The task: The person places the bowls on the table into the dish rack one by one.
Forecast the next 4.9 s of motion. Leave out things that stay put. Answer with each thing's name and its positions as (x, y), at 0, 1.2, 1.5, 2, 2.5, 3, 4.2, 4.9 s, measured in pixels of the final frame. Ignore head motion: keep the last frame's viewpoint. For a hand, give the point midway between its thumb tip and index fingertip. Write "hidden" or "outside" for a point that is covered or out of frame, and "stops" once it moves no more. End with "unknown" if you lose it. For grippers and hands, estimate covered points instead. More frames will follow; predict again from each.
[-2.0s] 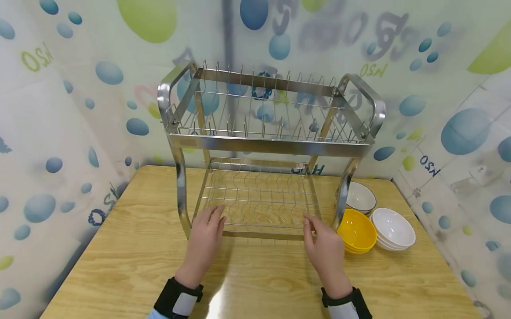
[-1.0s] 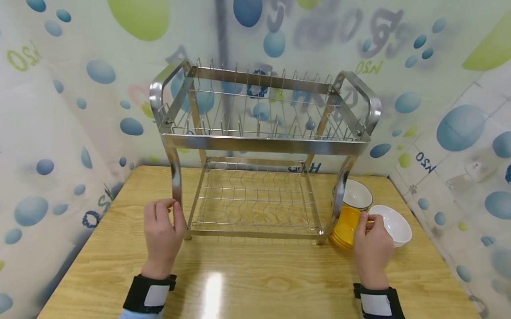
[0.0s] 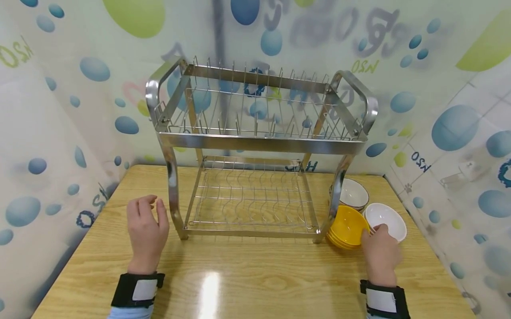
yellow bowl: (348, 226) (348, 224) (349, 225) (349, 224) (350, 223) (354, 223) (356, 220) (324, 222)
left hand: (151, 200) (158, 199) (156, 198) (169, 200) (187, 200) (201, 198) (222, 196) (232, 196)
right hand: (370, 234) (364, 239) (367, 239) (368, 230) (370, 224) (377, 222) (381, 218) (345, 212)

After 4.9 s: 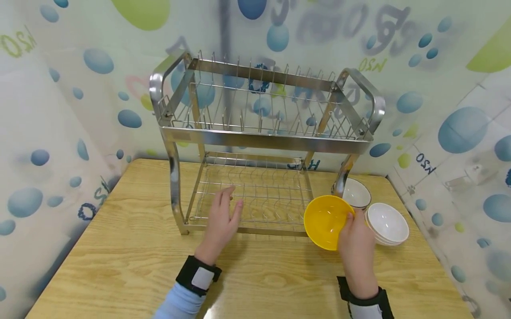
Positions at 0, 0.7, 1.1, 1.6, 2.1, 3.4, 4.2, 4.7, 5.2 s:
yellow bowl: (328, 222) (307, 221) (292, 219) (282, 219) (275, 216) (265, 218) (263, 219) (261, 212) (254, 205)
left hand: (234, 194) (239, 195) (243, 196) (248, 198) (251, 197) (252, 203) (251, 206) (246, 202) (237, 198)
right hand: (347, 212) (322, 210) (307, 208) (295, 207) (288, 203) (276, 204) (274, 204) (280, 199) (300, 199)

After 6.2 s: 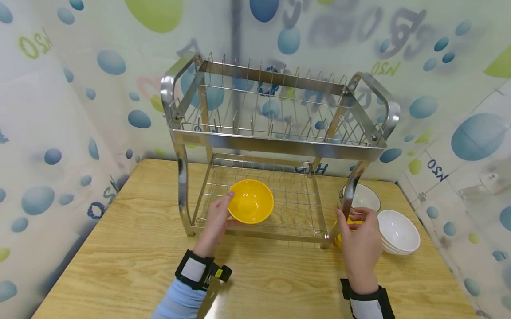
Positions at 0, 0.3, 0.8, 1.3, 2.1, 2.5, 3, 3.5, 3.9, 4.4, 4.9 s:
yellow bowl: (251, 201) (250, 201) (251, 201) (249, 200) (248, 179) (247, 169) (244, 165) (241, 160) stops
left hand: (234, 194) (233, 194) (233, 194) (231, 194) (234, 169) (237, 158) (238, 157) (236, 160) (234, 160) stops

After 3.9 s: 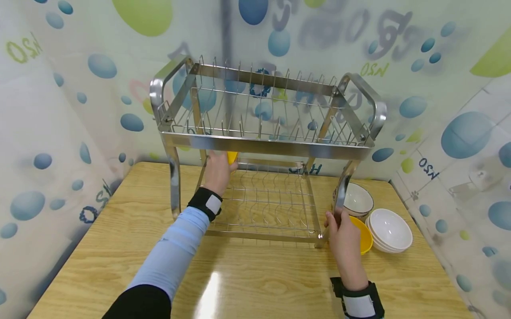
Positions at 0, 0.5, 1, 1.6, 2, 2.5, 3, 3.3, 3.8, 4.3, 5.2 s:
yellow bowl: (232, 159) (231, 159) (230, 161) (229, 164) (228, 170) (229, 171) (228, 171) (229, 171) (222, 170) stops
left hand: (227, 162) (226, 162) (226, 160) (224, 163) (221, 164) (220, 164) (220, 164) (220, 162) (227, 159) (229, 174) (231, 197)

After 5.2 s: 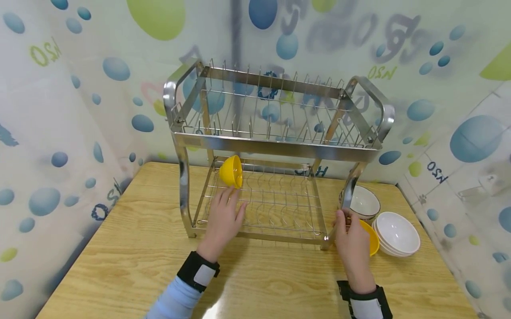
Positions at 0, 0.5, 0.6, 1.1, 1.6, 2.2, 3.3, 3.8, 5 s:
yellow bowl: (372, 238) (372, 238) (372, 238) (372, 238) (372, 238) (372, 238) (356, 236) (357, 236) (365, 235)
left hand: (238, 197) (236, 200) (235, 200) (228, 199) (222, 199) (217, 197) (217, 199) (218, 197) (231, 192)
right hand: (337, 210) (349, 213) (349, 214) (354, 227) (363, 231) (378, 239) (372, 251) (373, 247) (390, 237)

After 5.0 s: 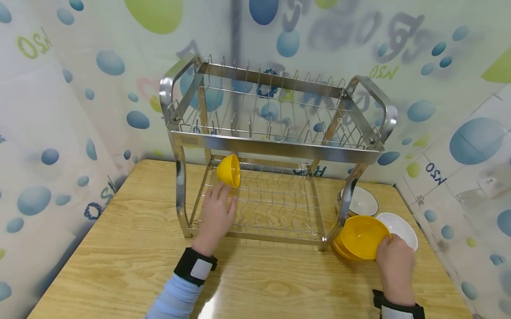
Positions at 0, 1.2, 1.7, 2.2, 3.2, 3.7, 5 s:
yellow bowl: (364, 237) (357, 237) (332, 234) (308, 229) (287, 221) (283, 221) (270, 219)
left hand: (229, 192) (246, 195) (247, 196) (249, 197) (259, 200) stops
right hand: (388, 239) (380, 234) (351, 228) (326, 223) (303, 213) (297, 212) (283, 209)

